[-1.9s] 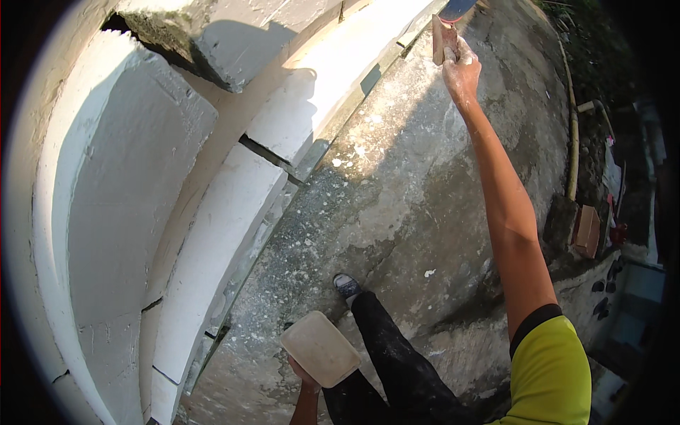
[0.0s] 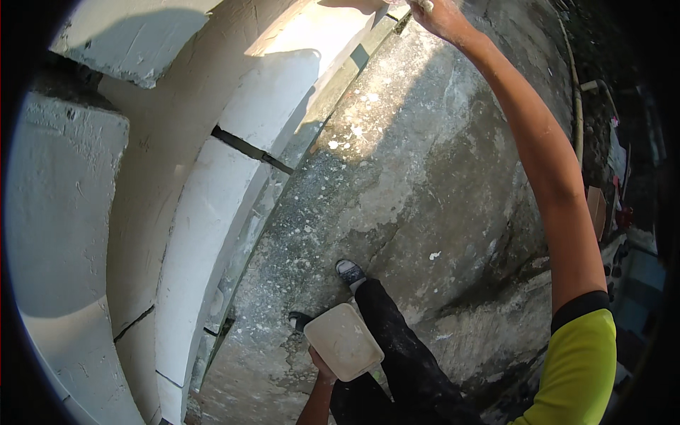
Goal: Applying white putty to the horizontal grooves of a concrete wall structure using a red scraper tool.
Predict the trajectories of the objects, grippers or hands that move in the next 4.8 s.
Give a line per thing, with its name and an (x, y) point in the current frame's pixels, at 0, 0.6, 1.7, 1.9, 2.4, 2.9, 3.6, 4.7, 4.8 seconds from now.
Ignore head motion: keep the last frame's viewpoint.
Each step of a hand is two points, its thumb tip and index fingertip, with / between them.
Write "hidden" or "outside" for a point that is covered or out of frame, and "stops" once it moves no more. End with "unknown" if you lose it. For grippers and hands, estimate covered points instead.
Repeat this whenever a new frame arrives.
red putty scraper: hidden (309, 50) (498, 280) (492, 299) outside outside outside (201, 73) (216, 67)
white rectangular putty tray: (343, 342) (329, 351) (345, 391) (351, 410) outside outside outside (354, 335) (351, 335)
left hand: (304, 345)/(320, 328) (296, 354)/(312, 336) (309, 406)/(327, 370) (322, 424)/(334, 393) outside outside outside (323, 348)/(335, 328) (319, 348)/(332, 327)
right hand: (409, 6)/(411, 5) (352, 63)/(339, 51) (503, 270)/(502, 267) (499, 304)/(497, 294) outside outside outside (216, 100)/(203, 57) (255, 94)/(232, 45)

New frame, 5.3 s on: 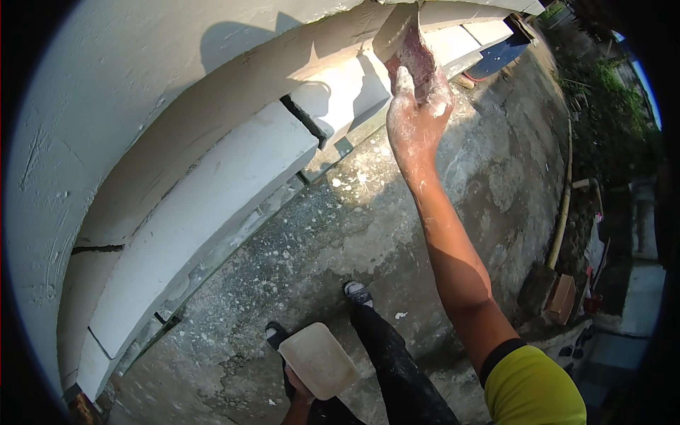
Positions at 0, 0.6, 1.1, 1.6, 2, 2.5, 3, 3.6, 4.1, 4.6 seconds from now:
red putty scraper: (404, 45) (431, 24) (442, 20) (418, 29) (322, 86) (232, 166) (261, 127) (264, 75) (370, 37) (399, 27)
white rectangular putty tray: (318, 360) (322, 360) (320, 367) (309, 366) (301, 377) (288, 393) (281, 398) (291, 387) (309, 379) (320, 377)
left hand: (282, 364)/(303, 344) (283, 362)/(307, 344) (282, 372)/(300, 352) (270, 370)/(294, 348) (264, 381)/(285, 363) (253, 398)/(271, 382) (246, 401)/(264, 385) (258, 392)/(277, 375) (270, 388)/(290, 365) (282, 386)/(300, 362)
right hand: (403, 74)/(412, 38) (413, 48)/(419, 28) (432, 44)/(438, 28) (393, 54)/(396, 34) (305, 155)/(309, 106) (194, 222)/(217, 165) (235, 188)/(237, 151) (256, 131)/(263, 109) (347, 82)/(348, 63) (377, 49)/(379, 45)

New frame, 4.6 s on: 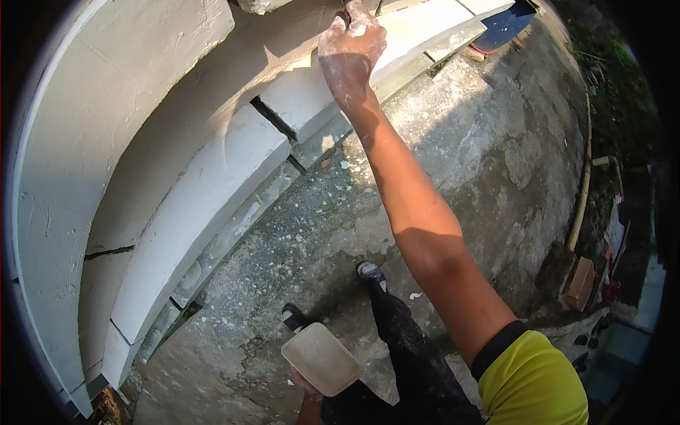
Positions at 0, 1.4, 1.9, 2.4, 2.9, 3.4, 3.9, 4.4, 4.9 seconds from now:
red putty scraper: (346, 13) (355, 15) (347, 62) (415, 8) (401, 14) (393, 22) (389, 32) (189, 162) (126, 229)
white rectangular putty tray: (322, 359) (323, 360) (316, 363) (314, 362) (317, 358) (309, 360) (297, 369) (292, 388) (284, 385)
left hand: (285, 368)/(304, 345) (284, 366)/(303, 342) (277, 368)/(297, 342) (274, 366)/(295, 339) (277, 360)/(301, 335) (270, 363)/(297, 337) (262, 370)/(289, 346) (257, 389)/(288, 366) (251, 384)/(282, 365)
right hand: (327, 40)/(329, 35) (336, 44)/(339, 30) (347, 59)/(350, 62) (410, 27)/(409, 18) (384, 29)/(395, 18) (380, 51)/(385, 35) (384, 66)/(389, 43) (245, 218)/(206, 193) (157, 271)/(121, 242)

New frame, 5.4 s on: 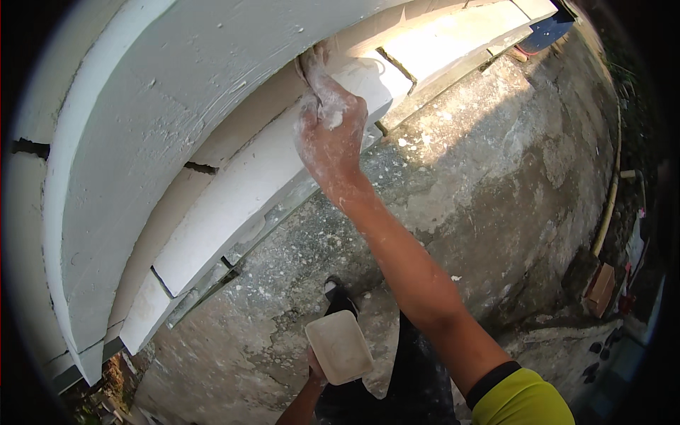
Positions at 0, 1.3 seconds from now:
red putty scraper: (309, 66) outside
white rectangular putty tray: (339, 347) outside
left hand: (307, 342)/(329, 334) outside
right hand: (307, 105)/(300, 74) outside

